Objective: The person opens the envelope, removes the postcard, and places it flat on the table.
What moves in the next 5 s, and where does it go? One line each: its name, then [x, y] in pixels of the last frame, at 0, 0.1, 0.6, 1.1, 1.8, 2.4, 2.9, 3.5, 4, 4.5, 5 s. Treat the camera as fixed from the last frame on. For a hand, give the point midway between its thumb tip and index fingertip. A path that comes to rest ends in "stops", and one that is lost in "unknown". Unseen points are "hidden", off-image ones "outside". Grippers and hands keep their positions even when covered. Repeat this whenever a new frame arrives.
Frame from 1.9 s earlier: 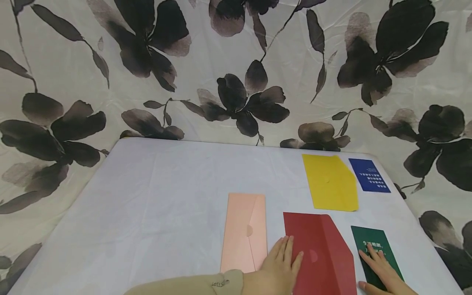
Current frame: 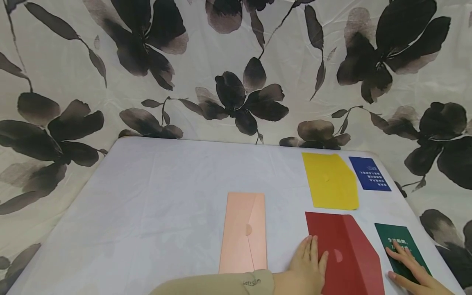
right hand: [374, 255] [375, 255] [380, 255] [381, 254] [384, 256] [384, 256] [383, 255] [386, 251] [370, 234] [335, 208] [284, 206]

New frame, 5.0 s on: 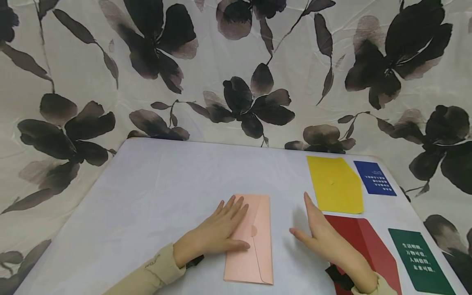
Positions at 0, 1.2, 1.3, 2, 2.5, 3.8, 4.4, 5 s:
left hand: [242, 223] [241, 241] unknown
right hand: [290, 210] [251, 242] [250, 243] [249, 244] [250, 244] [268, 241] [262, 241] [262, 240]

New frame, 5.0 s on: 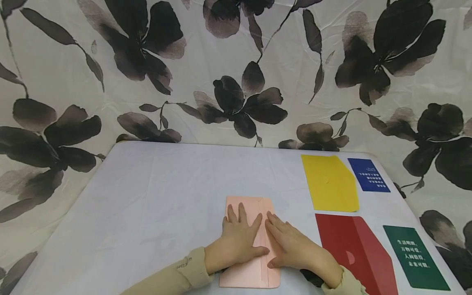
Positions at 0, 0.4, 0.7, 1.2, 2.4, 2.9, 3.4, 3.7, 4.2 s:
left hand: [258, 231] [257, 228] [257, 228] [257, 232] [259, 240] [258, 242] [259, 241] [259, 242] [261, 238]

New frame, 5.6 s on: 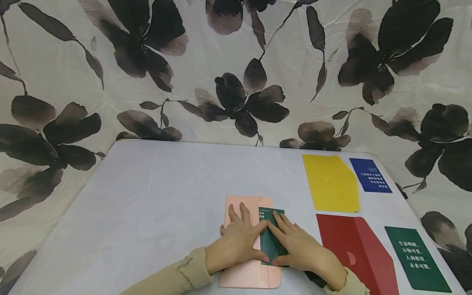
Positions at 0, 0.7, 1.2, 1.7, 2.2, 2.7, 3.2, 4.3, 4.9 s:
green postcard with small white text: [272, 236] [275, 237] [276, 236] [278, 237] [278, 237] [278, 237] [279, 236] [289, 239] [300, 239]
right hand: [262, 239] [267, 241] [262, 239] [264, 236] [279, 212] [280, 212] [279, 213] [289, 219] [300, 219]

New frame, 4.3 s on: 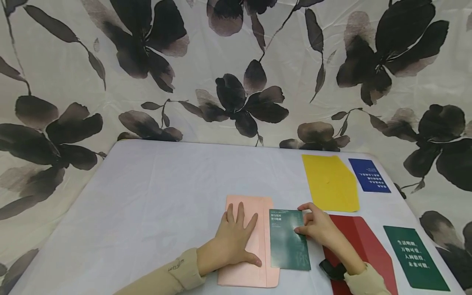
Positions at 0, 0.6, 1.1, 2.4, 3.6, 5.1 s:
pink envelope: [246, 238] [243, 239] [241, 239] [242, 239] [241, 230] [237, 211]
green postcard with small white text: [289, 238] [300, 239] [298, 238] [298, 238] [293, 226] [285, 202]
left hand: [253, 237] [255, 242] [252, 242] [247, 251] [245, 243] [240, 223]
right hand: [289, 218] [299, 219] [294, 221] [281, 259] [278, 248] [272, 219]

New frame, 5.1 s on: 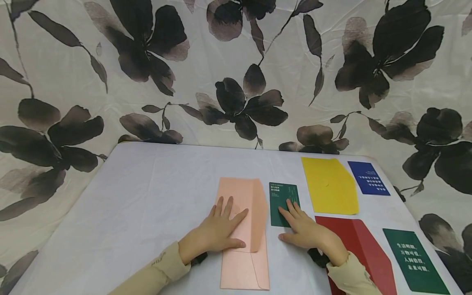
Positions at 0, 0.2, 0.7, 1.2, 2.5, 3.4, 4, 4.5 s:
pink envelope: [237, 213] [236, 209] [234, 201] [232, 194] [213, 186] [195, 185] [184, 184] [175, 183]
green postcard with small white text: [285, 204] [284, 201] [282, 196] hidden [271, 179] [264, 176] [259, 174] [252, 173]
right hand: [271, 221] [270, 217] [269, 210] unknown

